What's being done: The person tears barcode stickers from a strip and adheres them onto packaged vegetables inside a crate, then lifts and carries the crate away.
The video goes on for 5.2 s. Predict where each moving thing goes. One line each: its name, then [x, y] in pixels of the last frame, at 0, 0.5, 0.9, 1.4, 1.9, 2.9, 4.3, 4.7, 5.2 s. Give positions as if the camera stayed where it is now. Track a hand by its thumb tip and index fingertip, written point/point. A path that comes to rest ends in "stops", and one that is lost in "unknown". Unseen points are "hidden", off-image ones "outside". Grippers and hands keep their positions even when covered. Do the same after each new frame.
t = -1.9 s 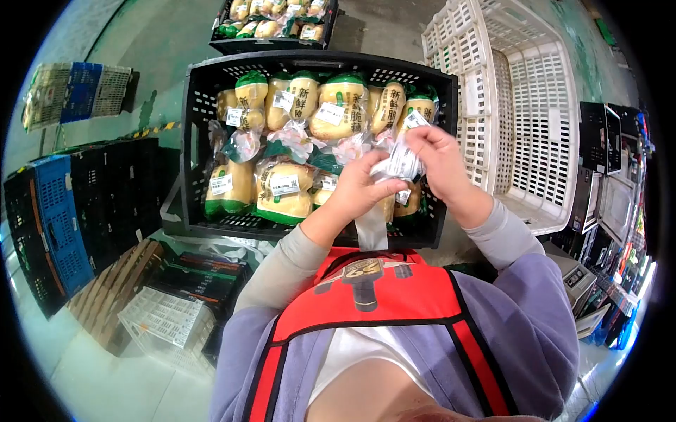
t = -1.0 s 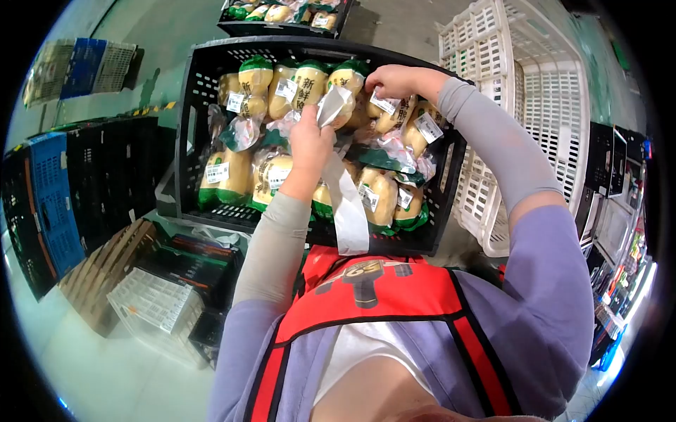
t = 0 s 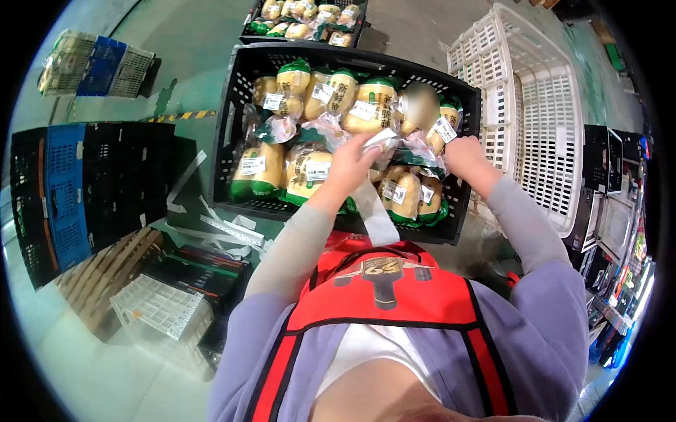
black crate of bagged potatoes: [346, 139] [346, 139] [346, 139] [346, 139] [346, 139] [339, 142] [237, 49] [273, 25] [289, 25]
white sticker backing strip: [368, 198] [341, 207] [449, 265] [428, 261] [392, 254] [392, 254] hidden hidden hidden
left hand: [377, 155]/[371, 136] [257, 148]/[259, 132] [338, 115]/[322, 90] [311, 109]/[284, 92] [303, 125]/[284, 93] [236, 118]/[231, 122] [139, 72]/[136, 76] [188, 21]/[184, 24] [230, 2]/[226, 3]
right hand: [444, 159]/[451, 152] [364, 263]/[354, 248] [460, 280]/[466, 273] [471, 201]/[469, 198] [439, 181]/[457, 168] [468, 169]/[468, 178] [340, 24]/[351, 29] [370, 15]/[376, 21] [369, 27]/[371, 33]

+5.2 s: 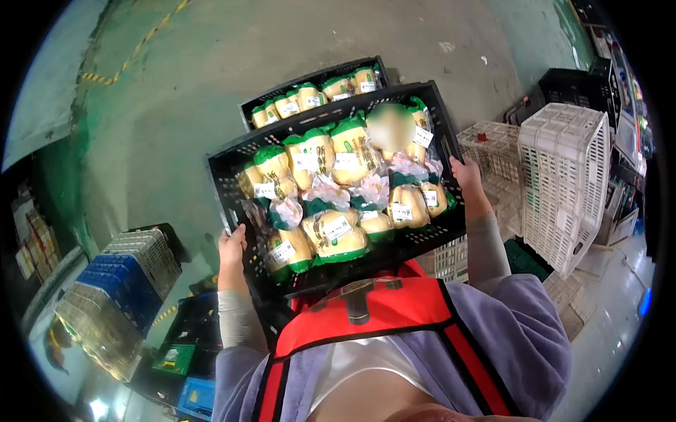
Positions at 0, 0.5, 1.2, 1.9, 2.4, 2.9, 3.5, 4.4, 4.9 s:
black crate of bagged potatoes: [340, 190] [339, 163] [332, 154] [330, 142] [325, 156] [335, 163] [337, 153] [298, 167] [309, 155]
left hand: [241, 223]/[238, 230] [250, 182]/[247, 189] [258, 210]/[245, 209] [258, 207]/[251, 211] [248, 196]/[245, 199] [248, 187]/[246, 187] [260, 201]/[243, 190] [270, 233]/[262, 227] [271, 230]/[265, 223]
right hand: [451, 155]/[454, 164] [431, 137]/[435, 145] [412, 199]/[420, 201] [400, 196]/[404, 196] [448, 150]/[460, 146] [420, 114]/[427, 118] [433, 116]/[453, 112] [246, 119]/[253, 108] [241, 133]/[239, 117]

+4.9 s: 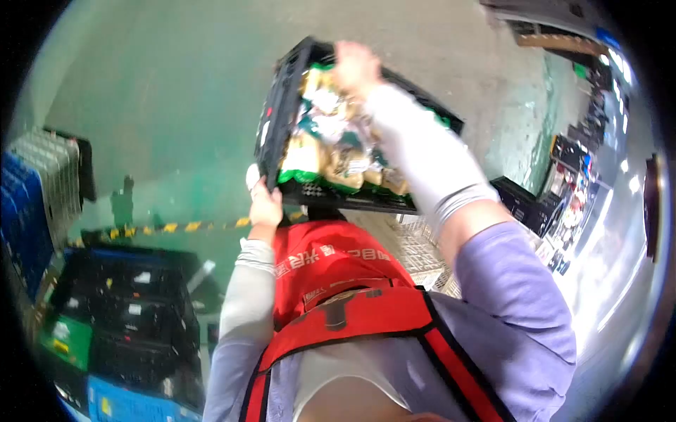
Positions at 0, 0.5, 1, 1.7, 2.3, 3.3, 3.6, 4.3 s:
black crate of bagged potatoes: [359, 132] [371, 140] stops
left hand: [277, 190]/[264, 176] [200, 215]/[197, 211] [199, 303]/[196, 294] [280, 342]/[274, 334] [353, 340]/[355, 336] [304, 320]/[308, 316] [310, 322]/[312, 319] [321, 323]/[323, 319]
right hand: [336, 66]/[344, 50] [526, 182]/[527, 179] [590, 119]/[583, 116] [316, 257]/[314, 246] [262, 277]/[258, 268] [242, 311]/[242, 307] [263, 304]/[263, 299] [259, 298]/[259, 289]

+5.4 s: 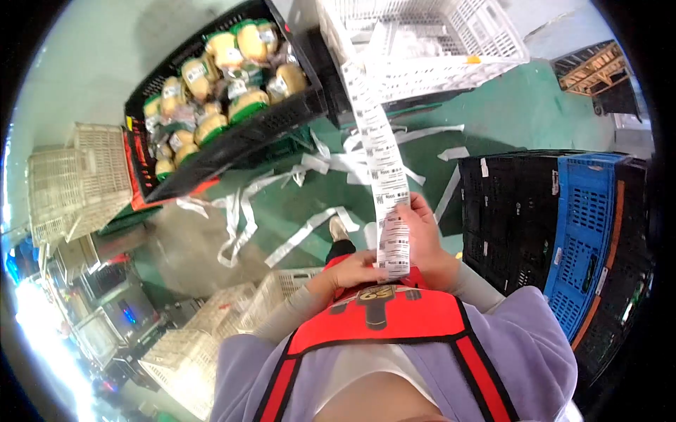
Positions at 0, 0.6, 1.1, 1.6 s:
long strip of printed barcode labels: [384, 169] [392, 68] [379, 34] [374, 33]
left hand: [388, 274]/[398, 261] [334, 118]/[331, 107] [320, 51]/[321, 46] [392, 31]/[392, 13]
right hand: [401, 205]/[398, 200] [457, 14]/[455, 12] [441, 37]/[441, 37] [437, 272]/[436, 271]

